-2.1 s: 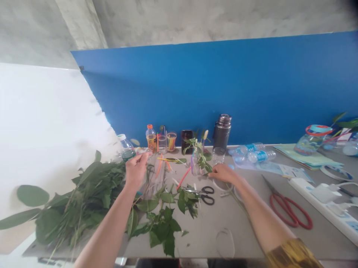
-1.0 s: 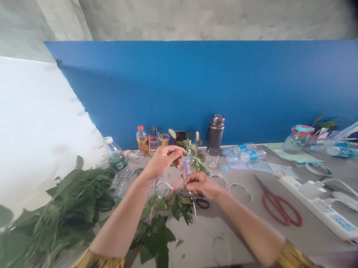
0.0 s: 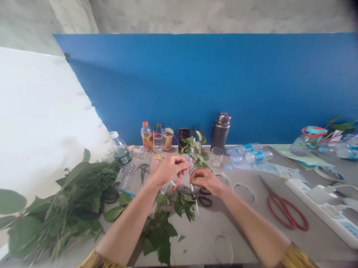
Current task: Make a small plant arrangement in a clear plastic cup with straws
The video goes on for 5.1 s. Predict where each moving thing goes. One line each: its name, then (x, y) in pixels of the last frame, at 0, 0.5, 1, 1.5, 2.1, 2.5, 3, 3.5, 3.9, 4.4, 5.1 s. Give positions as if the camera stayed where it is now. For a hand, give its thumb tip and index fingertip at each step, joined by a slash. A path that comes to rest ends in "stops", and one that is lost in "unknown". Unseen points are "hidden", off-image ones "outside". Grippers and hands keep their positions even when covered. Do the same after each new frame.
foxtail grass stem: (180, 147) (188, 145) (181, 150) (164, 141) (177, 135) (178, 134) (180, 135) (185, 137) (189, 145) stops
left hand: (190, 164)/(188, 170) (192, 170)/(191, 174) (192, 166)/(187, 172) (179, 151)/(179, 155) (186, 146)/(185, 148) (186, 146)/(185, 148) (187, 146)/(186, 148) (190, 150)/(189, 151) (190, 154)/(190, 154) (184, 155)/(185, 158) (161, 183)/(162, 183)
right hand: (192, 183)/(191, 184) (191, 182)/(189, 183) (193, 183)/(190, 185) (189, 191)/(189, 192) (190, 197)/(194, 200) (190, 196)/(194, 199) (190, 196)/(194, 199) (190, 196)/(194, 198) (190, 196)/(193, 198) (190, 195)/(194, 198) (191, 198)/(196, 200)

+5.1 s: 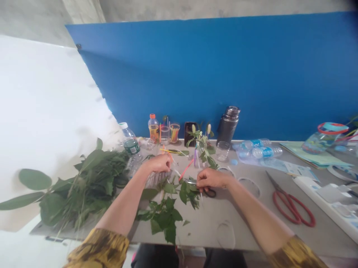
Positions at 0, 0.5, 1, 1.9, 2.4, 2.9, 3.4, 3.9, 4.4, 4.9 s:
small green leafy sprig: hidden hidden (175, 180) (173, 137) (180, 139) (180, 141) (182, 141) (183, 141) (187, 141) (190, 140)
left hand: (168, 173)/(168, 172) (166, 183)/(171, 183) (178, 168)/(183, 167) (181, 139)/(179, 139) (187, 144)/(185, 144) (186, 147)/(184, 148) (187, 146)/(185, 147) (188, 148)/(187, 149) (190, 144)/(188, 146) (191, 145)/(190, 146)
right hand: (196, 187)/(201, 190) (201, 191)/(205, 192) (198, 186)/(200, 187) (210, 169)/(213, 173) (206, 157)/(212, 147) unknown

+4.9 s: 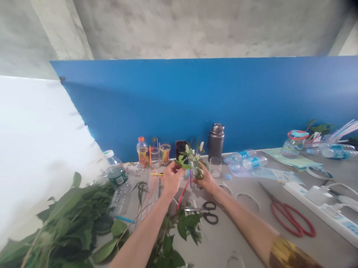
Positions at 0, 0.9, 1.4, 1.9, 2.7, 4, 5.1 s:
small green leafy sprig: (183, 162) (192, 159) (193, 161) (194, 164) stops
left hand: (186, 167)/(184, 167) (191, 166)/(191, 167) (191, 167)/(193, 166) (190, 167)/(193, 165) stops
right hand: (192, 180)/(194, 161) (193, 179)/(194, 163) (193, 179)/(194, 163) (193, 179)/(193, 164) (192, 180)/(193, 165) (193, 181)/(193, 167) (193, 178)/(193, 169)

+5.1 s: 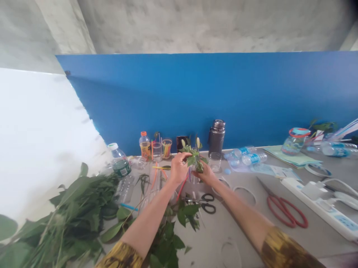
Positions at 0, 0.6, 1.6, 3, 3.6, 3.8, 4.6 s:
small green leafy sprig: (193, 159) (192, 159) (192, 160) (190, 156) (195, 161) (173, 142) (177, 145)
left hand: (191, 160)/(193, 157) (191, 160)/(194, 157) (191, 160)/(193, 157) (195, 157)/(194, 155) (196, 155)/(192, 155) (178, 144)/(175, 147) (178, 147)/(176, 149)
right hand: (193, 171)/(193, 163) (193, 172)/(195, 158) (193, 171)/(194, 163) (197, 167)/(194, 168) (205, 161)/(204, 162) (211, 160)/(210, 164) (192, 171)/(198, 153)

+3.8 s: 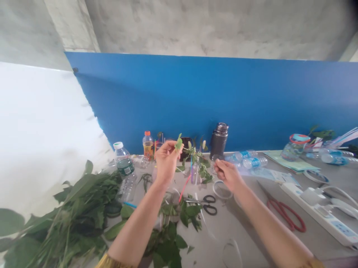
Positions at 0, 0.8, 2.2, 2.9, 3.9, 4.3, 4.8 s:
small green leafy sprig: (180, 144) (181, 147) (213, 153) (211, 160) (206, 164) (210, 160) (209, 160)
left hand: (184, 146)/(181, 149) (182, 149)/(181, 150) (189, 183)/(190, 175) (196, 184)/(194, 166) (200, 185)/(196, 168) stops
right hand: (214, 163)/(213, 166) (194, 173)/(200, 155) (206, 160)/(205, 161) (206, 163)/(208, 166) (201, 167)/(203, 174) (204, 164)/(206, 171) (202, 164)/(204, 171)

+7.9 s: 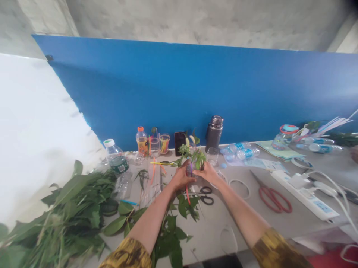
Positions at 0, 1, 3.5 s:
left hand: (196, 180)/(192, 160) (181, 186)/(187, 187) (189, 174)/(185, 171)
right hand: (193, 171)/(194, 158) (193, 174)/(195, 158) (201, 176)/(196, 162)

